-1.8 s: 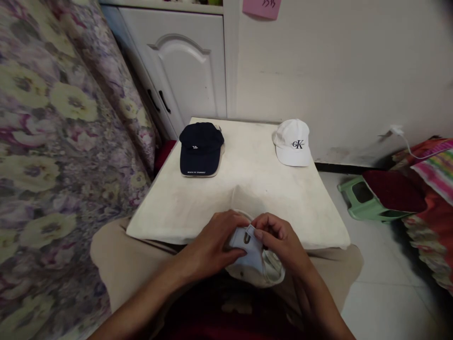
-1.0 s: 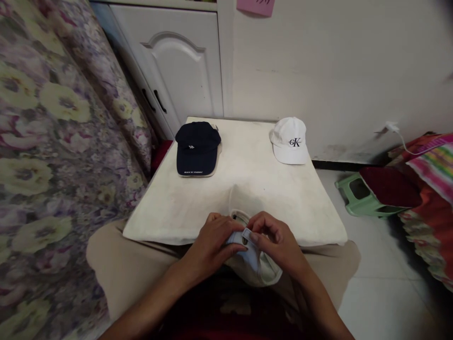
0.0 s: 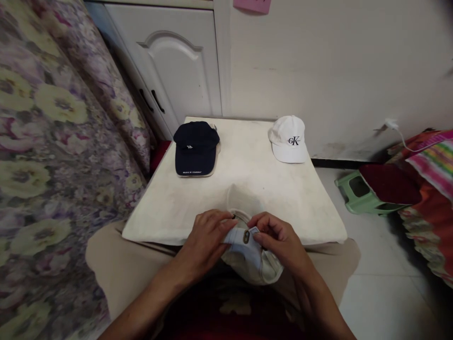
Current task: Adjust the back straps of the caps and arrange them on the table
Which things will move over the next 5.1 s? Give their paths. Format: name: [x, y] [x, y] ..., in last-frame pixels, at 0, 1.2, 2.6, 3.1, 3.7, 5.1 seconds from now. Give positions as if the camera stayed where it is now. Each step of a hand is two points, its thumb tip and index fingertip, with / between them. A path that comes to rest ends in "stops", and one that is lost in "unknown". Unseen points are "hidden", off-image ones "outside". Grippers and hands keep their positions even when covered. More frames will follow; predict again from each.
light blue baseball cap: [251, 255] [248, 254] [248, 256] [249, 259] [250, 259] [234, 204]
left hand: [231, 241]/[240, 224] [243, 246]/[242, 237] [244, 249]/[242, 239] [244, 258]/[241, 244] [246, 250]/[247, 241] [210, 151]/[214, 156]
right hand: [253, 235]/[262, 237] [246, 234]/[251, 244] [249, 246]/[246, 241] [243, 248]/[249, 248] [246, 247]/[247, 237] [277, 181]/[256, 178]

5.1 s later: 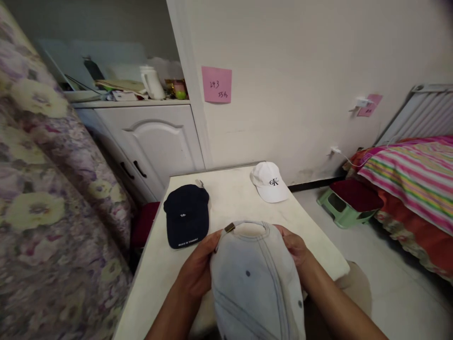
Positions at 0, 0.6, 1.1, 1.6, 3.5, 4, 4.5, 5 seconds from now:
light blue baseball cap: [256, 283] [253, 284] [250, 278] [248, 273] [255, 290] [259, 289] [258, 289] [254, 285]
left hand: [225, 237]/[227, 238] [222, 246]/[226, 252] unknown
right hand: [283, 246]/[263, 243] [268, 238]/[260, 238] unknown

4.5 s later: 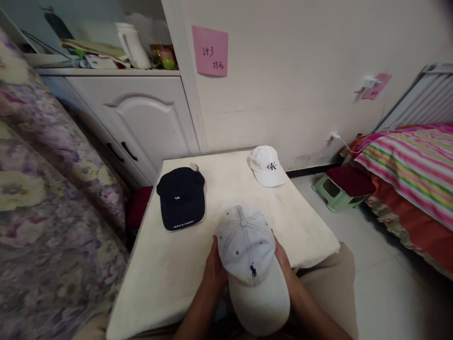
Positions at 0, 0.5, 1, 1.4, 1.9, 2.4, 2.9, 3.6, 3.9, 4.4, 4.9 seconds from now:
light blue baseball cap: [251, 266] [248, 263] [245, 232] [228, 164] [228, 168] [231, 169] [234, 173] stops
left hand: [229, 243]/[228, 234] [227, 245]/[227, 235] [211, 231]/[227, 231] [213, 231]/[221, 234] [216, 232]/[221, 235] [215, 231]/[222, 233] [216, 232]/[223, 233] [217, 233]/[223, 234] [215, 236]/[217, 233] [186, 243]/[183, 236] [189, 241]/[184, 234]

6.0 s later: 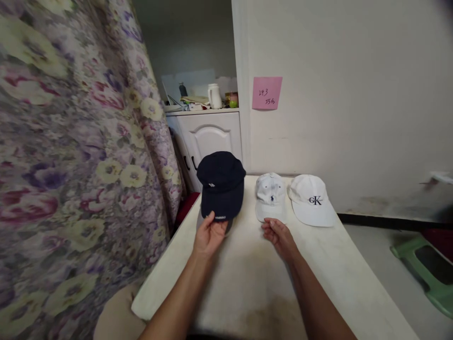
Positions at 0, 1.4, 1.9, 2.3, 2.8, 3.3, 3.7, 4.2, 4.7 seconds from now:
navy baseball cap: [222, 184] [268, 273] outside outside outside [271, 332] outside outside outside
left hand: [215, 213]/[215, 202] [225, 250]/[233, 237] [203, 296]/[212, 291] [208, 321]/[216, 314] outside [237, 272]/[238, 272] [244, 335]/outside outside outside
right hand: [270, 221]/[266, 222] [322, 261]/[292, 242] outside/[316, 332] outside outside outside outside outside outside

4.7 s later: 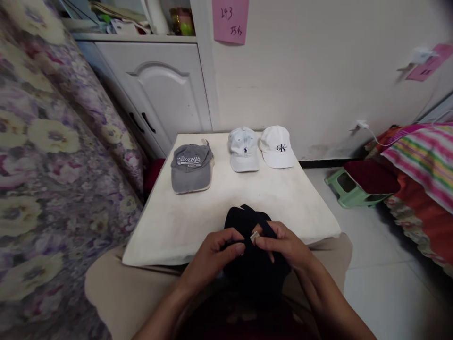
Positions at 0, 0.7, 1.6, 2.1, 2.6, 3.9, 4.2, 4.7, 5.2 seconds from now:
navy baseball cap: [256, 261] [251, 261] [245, 263] [244, 258] [243, 257] [243, 257] stops
left hand: [245, 245]/[243, 252] [238, 240]/[236, 246] [234, 242]/[235, 246] [230, 240]/[231, 245] [226, 239]/[227, 244] [226, 243]/[229, 248] [226, 244]/[229, 245] [228, 245]/[230, 248] [230, 247]/[232, 247]
right hand: [254, 242]/[255, 242] [242, 245]/[245, 242] [236, 246]/[236, 237] [244, 227]/[240, 231] [258, 214]/[247, 221] [238, 235]/[242, 249] [238, 237]/[243, 250] [238, 243]/[246, 254] [240, 241]/[243, 250]

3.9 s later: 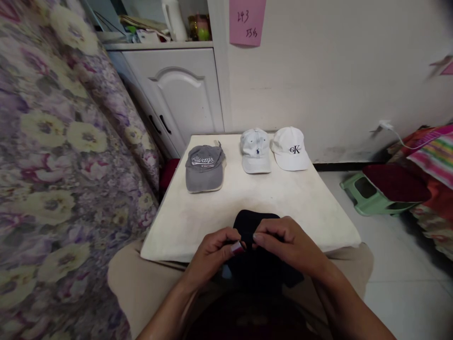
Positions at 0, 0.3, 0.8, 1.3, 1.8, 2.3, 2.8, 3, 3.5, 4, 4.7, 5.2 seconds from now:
left hand: [242, 244]/[244, 248] [242, 245]/[244, 246] [243, 245]/[245, 249] [246, 248]/[247, 248] [248, 247]/[249, 249] [249, 247]/[249, 250] [252, 249]/[252, 253] [254, 249]/[253, 253] [254, 247]/[252, 247] [254, 247]/[252, 248] [239, 248]/[239, 247] [238, 249]/[238, 249]
right hand: [254, 237]/[259, 250] [254, 239]/[259, 252] [255, 244]/[262, 256] [256, 243]/[259, 252] [258, 246]/[260, 255] [257, 246]/[259, 250] [258, 247]/[261, 252] [259, 248]/[263, 252] [261, 247]/[265, 251] [260, 247]/[264, 250] [253, 239]/[256, 246] [249, 246]/[252, 254]

